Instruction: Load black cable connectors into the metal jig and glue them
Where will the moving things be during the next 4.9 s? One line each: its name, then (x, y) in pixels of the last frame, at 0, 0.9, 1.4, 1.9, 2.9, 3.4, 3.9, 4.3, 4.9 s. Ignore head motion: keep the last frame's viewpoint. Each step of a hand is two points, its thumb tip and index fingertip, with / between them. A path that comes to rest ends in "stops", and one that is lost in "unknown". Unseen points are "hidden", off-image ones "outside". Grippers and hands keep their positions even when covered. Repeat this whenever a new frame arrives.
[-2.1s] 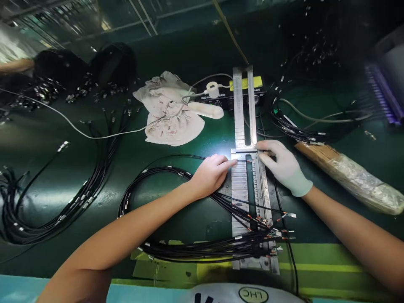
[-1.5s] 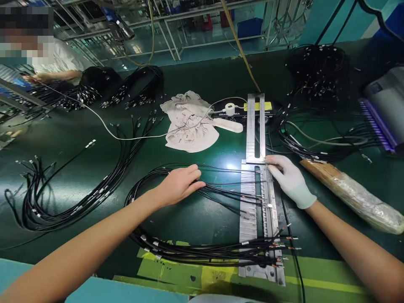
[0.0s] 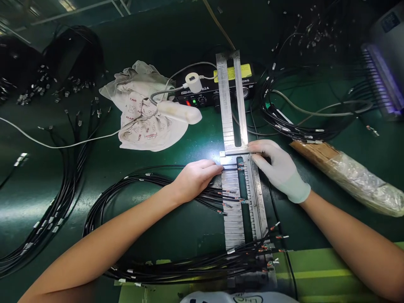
black cable with metal connectors: hidden hidden (147, 191) (132, 206) (166, 180) (171, 176) (173, 174) (166, 179) (157, 188)
left hand: (217, 173)/(223, 172) (213, 179)/(224, 169) (205, 196)/(214, 185) (189, 217)/(195, 211) (216, 181)/(230, 177) (219, 178)/(231, 175) (216, 183)/(229, 174) (215, 187)/(227, 176) (196, 214)/(203, 212)
right hand: (256, 156)/(247, 151) (256, 156)/(248, 151) (258, 161)/(250, 156) (257, 170)/(250, 164) (260, 162)/(252, 160) (260, 161)/(252, 159) (260, 161)/(251, 158) (259, 163)/(252, 161) (259, 171)/(251, 168)

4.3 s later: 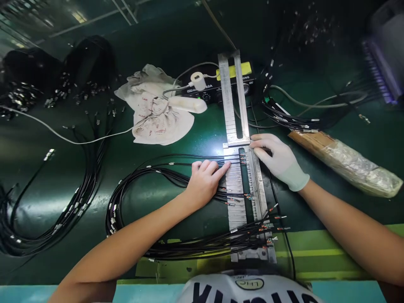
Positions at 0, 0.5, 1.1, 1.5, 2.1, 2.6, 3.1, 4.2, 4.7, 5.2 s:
black cable with metal connectors: (175, 164) (168, 171) hidden hidden hidden hidden hidden hidden hidden hidden
black cable with metal connectors: hidden (162, 183) (175, 169) (180, 164) (181, 163) (174, 169) (170, 175) hidden hidden hidden
black cable with metal connectors: hidden hidden hidden hidden hidden hidden (157, 189) (183, 166) (185, 165) (174, 170)
left hand: (219, 173)/(230, 163) (202, 194)/(208, 194) (225, 171)/(230, 169) (224, 170)/(228, 168) (225, 171)/(231, 168) (220, 180)/(228, 170) (197, 206)/(201, 200) (218, 181)/(230, 173) (221, 180)/(231, 175) (213, 187)/(221, 180)
right hand: (258, 149)/(251, 148) (258, 156)/(251, 154) (259, 152)/(252, 150) (259, 150)/(252, 148) (259, 150)/(252, 148) (246, 162)/(248, 144) (246, 166)/(244, 155) (256, 157)/(251, 143) (256, 157)/(251, 144) (256, 158)/(251, 147)

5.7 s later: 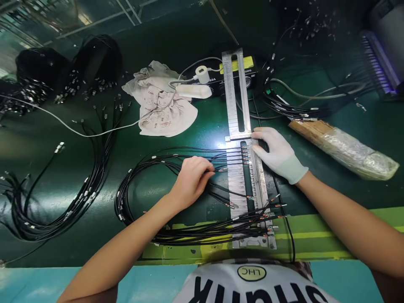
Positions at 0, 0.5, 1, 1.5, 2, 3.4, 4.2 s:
black cable with metal connectors: (172, 164) (188, 155) (194, 149) (194, 146) (188, 155) hidden hidden
black cable with metal connectors: hidden hidden hidden hidden (188, 164) (189, 154) (188, 151)
left hand: (215, 173)/(215, 175) (238, 167)/(241, 165) (238, 167)/(244, 165) (233, 168)/(243, 164) (230, 183)/(237, 176) (220, 175)/(236, 169) (219, 177)/(231, 169)
right hand: (256, 147)/(252, 137) (257, 145)/(253, 136) (258, 144)/(253, 136) (258, 144)/(254, 135) (258, 146)/(253, 138) (258, 143)/(253, 136) (252, 164)/(249, 134)

